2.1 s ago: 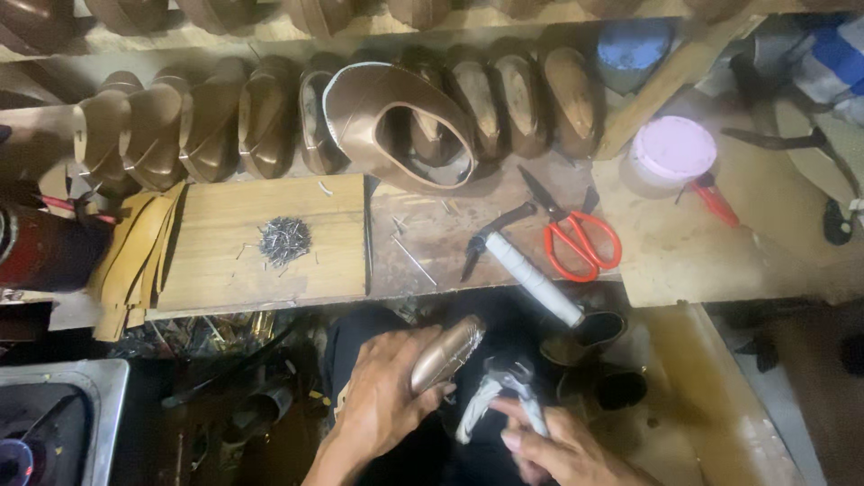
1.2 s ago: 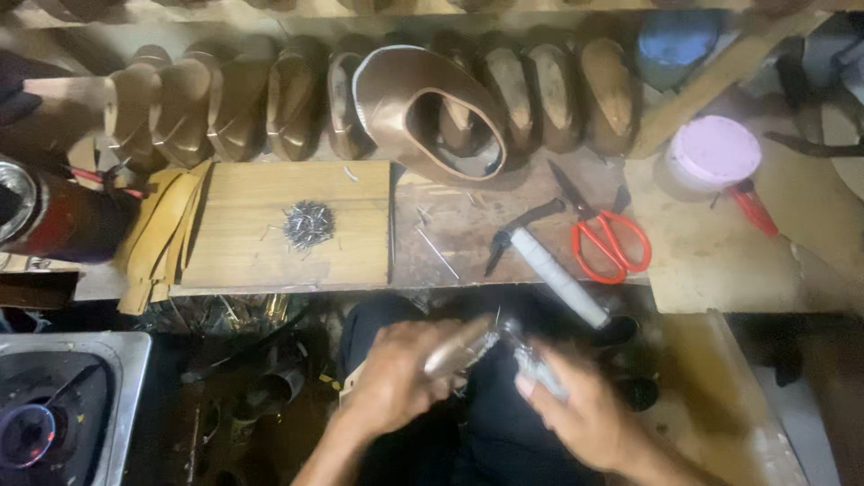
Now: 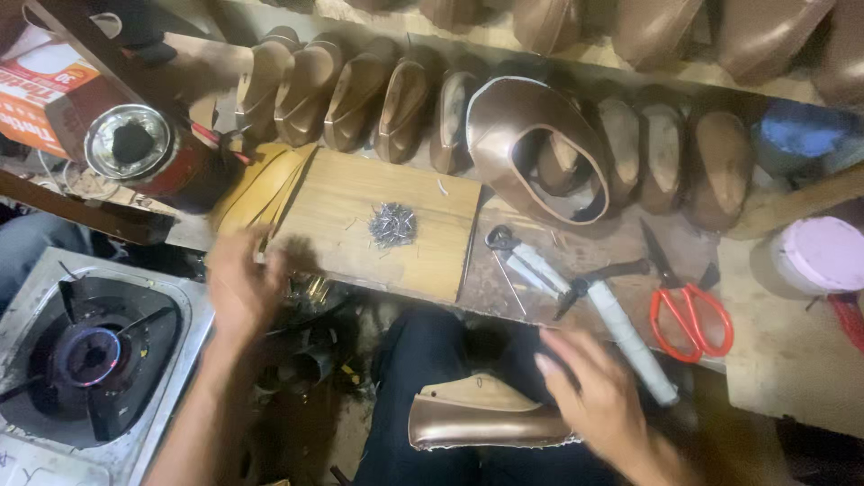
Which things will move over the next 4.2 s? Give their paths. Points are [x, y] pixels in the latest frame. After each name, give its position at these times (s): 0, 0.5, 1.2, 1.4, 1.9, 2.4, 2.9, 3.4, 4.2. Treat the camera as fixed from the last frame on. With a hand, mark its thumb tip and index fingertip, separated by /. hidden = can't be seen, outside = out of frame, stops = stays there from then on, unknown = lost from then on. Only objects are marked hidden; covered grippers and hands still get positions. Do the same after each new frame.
bronze shoe nailed onto a last: [489, 418] [489, 418] [472, 426] [492, 409] [493, 401] [498, 402] [518, 379] [500, 376] [490, 376]
tan flat strip: hidden [239, 200] [488, 409] [535, 392] [504, 402] [510, 406] [522, 382] [504, 377] [496, 378]
hammer with white-wrapped handle: [621, 331] [621, 331] [621, 331] [621, 331] [621, 331] [621, 331] [617, 306] [536, 424] [607, 431]
left hand: [278, 243]/[269, 221] [227, 201]/[227, 201] [421, 457]/[426, 403] [426, 394]/[429, 366] [432, 388]/[439, 363] [451, 391]/[446, 371] [458, 373]/[451, 353] [443, 369]/[441, 351] [436, 369]/[434, 353]
right hand: [545, 366]/[548, 335] [511, 476]/[512, 447] [566, 444]/[559, 429] [587, 422]/[583, 403] [546, 410]/[541, 397] [578, 391]/[591, 369] [619, 328]/[619, 286] [532, 461]/[538, 415] [586, 448]/[591, 431]

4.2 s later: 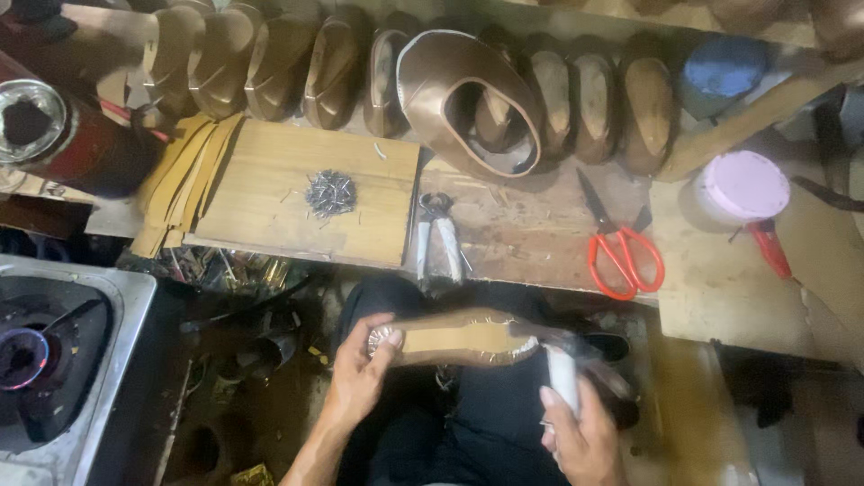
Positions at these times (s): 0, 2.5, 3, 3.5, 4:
hammer with white-wrapped handle: [562, 375] hidden hidden [566, 254] [566, 254]

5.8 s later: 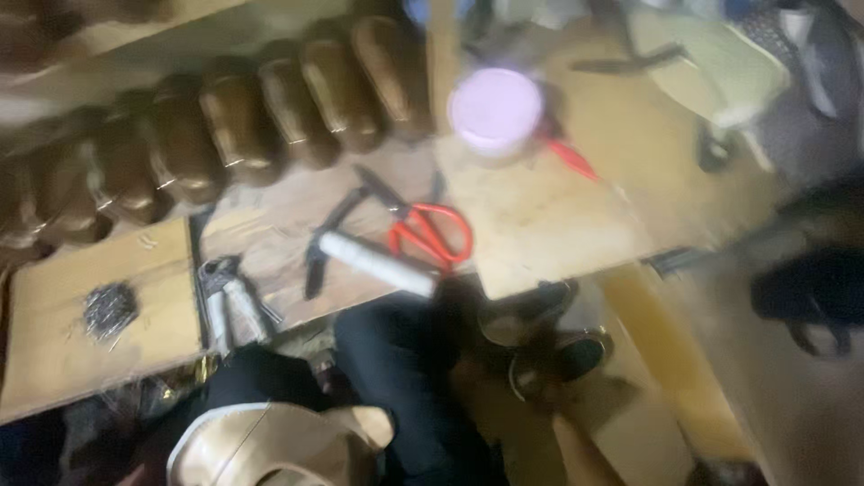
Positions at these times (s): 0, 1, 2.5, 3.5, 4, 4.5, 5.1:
bronze shoe upper with white edge: [263, 448] [240, 457] [240, 457] [240, 457] [340, 431] outside outside
wooden shoe last: [354, 429] [354, 429] [354, 429] [354, 429] [354, 429] [317, 441] [225, 468]
bronze shoe upper: [558, 364] [552, 343] outside hidden hidden hidden hidden
left hand: [163, 471]/[150, 445] [305, 441]/[297, 379] outside [272, 466]/[256, 429] [283, 428]/[290, 407] outside/[224, 481] outside
right hand: [511, 389]/[518, 382] [561, 324]/[569, 319] outside [197, 399]/[184, 382] outside/[444, 479] [389, 446]/[372, 406] [280, 452]/[260, 423]

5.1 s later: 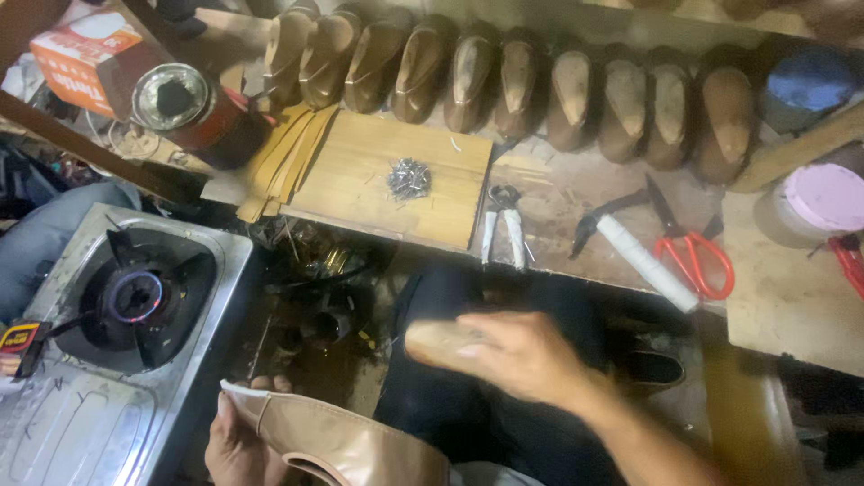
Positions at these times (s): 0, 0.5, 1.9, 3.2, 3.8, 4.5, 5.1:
bronze shoe upper with white edge: [337, 443] [434, 400] [462, 289] [147, 314] [163, 308] [404, 357] [472, 370]
wooden shoe last: [459, 347] [451, 327] [468, 354] [489, 339] [492, 343] [481, 352] [493, 361]
left hand: [219, 402]/[245, 383] [355, 334]/[377, 323] [431, 425]/[418, 376] [207, 369]/[193, 354] [225, 349]/[207, 340] [422, 400]/[410, 361] [386, 365]/[406, 350]
right hand: [467, 361]/[457, 329] [477, 396]/[474, 335] [532, 329]/[530, 304] [542, 363]/[539, 327] [559, 361]/[555, 339] [489, 400]/[478, 358] [582, 428]/[589, 405]

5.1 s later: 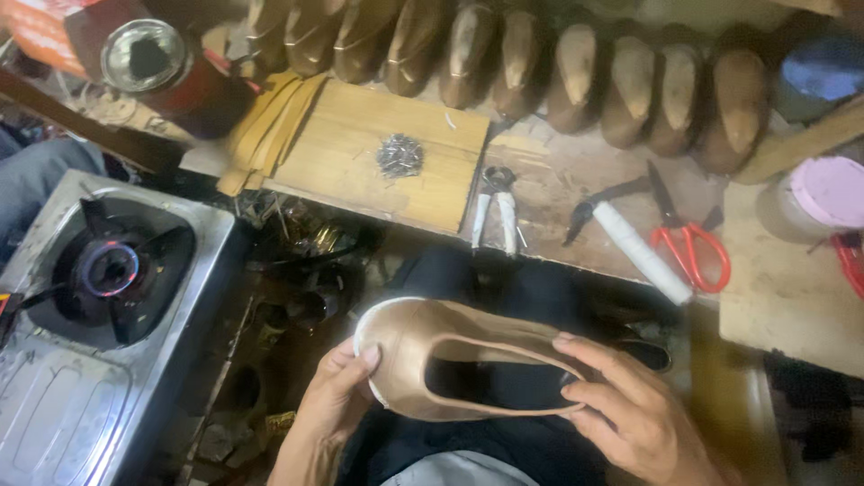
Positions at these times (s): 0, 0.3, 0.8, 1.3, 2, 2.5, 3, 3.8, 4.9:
bronze shoe upper with white edge: [452, 360] [450, 350] [450, 346] [450, 339] [453, 340] [452, 349] [453, 356] [441, 367] [496, 339]
wooden shoe last: [479, 348] [482, 347] [483, 346] [478, 340] [476, 342] [478, 357] [476, 370] [460, 383] [524, 317]
left hand: [371, 348]/[393, 334] [374, 342]/[387, 331] [379, 334]/[383, 333] [378, 327]/[377, 327] [380, 326]/[377, 327] [363, 336]/[361, 343] [363, 351]/[360, 353] [349, 343]/[347, 349] [423, 363]/[426, 370]
right hand: [565, 418]/[574, 396] [571, 414]/[574, 397] [546, 376]/[553, 340] [543, 364]/[551, 335] [545, 370]/[550, 340] [550, 390]/[551, 348] [548, 380]/[547, 355] [544, 437]/[534, 398] [468, 378]/[470, 358]

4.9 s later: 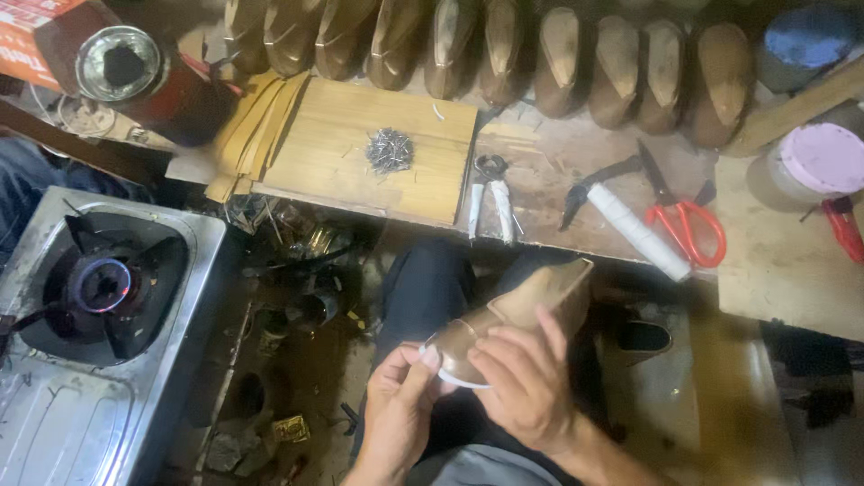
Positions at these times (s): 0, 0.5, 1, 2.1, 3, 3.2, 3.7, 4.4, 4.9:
pincers with white-wrapped handles: [490, 197] [490, 197] [488, 195] [619, 166] [567, 385] [563, 401] [590, 413] [552, 364] [522, 350]
bronze shoe upper with white edge: [499, 328] [478, 378] [479, 365] [481, 360] [498, 366] [510, 372] [543, 413] [520, 358] [505, 357]
wooden shoe last: [527, 304] [480, 386] [481, 369] [483, 364] [503, 375] [508, 387] hidden hidden [498, 383]
left hand: [428, 357]/[432, 364] [472, 347]/[484, 327] [472, 327]/[477, 311] [475, 320]/[475, 307] [505, 355]/[498, 327] [517, 375]/[510, 340] [545, 426]/[543, 373] [516, 358]/[516, 315] [489, 337]/[508, 306]
right hand: [474, 368]/[475, 349] [479, 355]/[484, 331] [488, 234]/[503, 207] [642, 187]/[639, 161] [571, 408]/[558, 415] [583, 431]/[569, 432] [609, 452]/[617, 455] [558, 384]/[573, 388] [523, 366]/[535, 369]

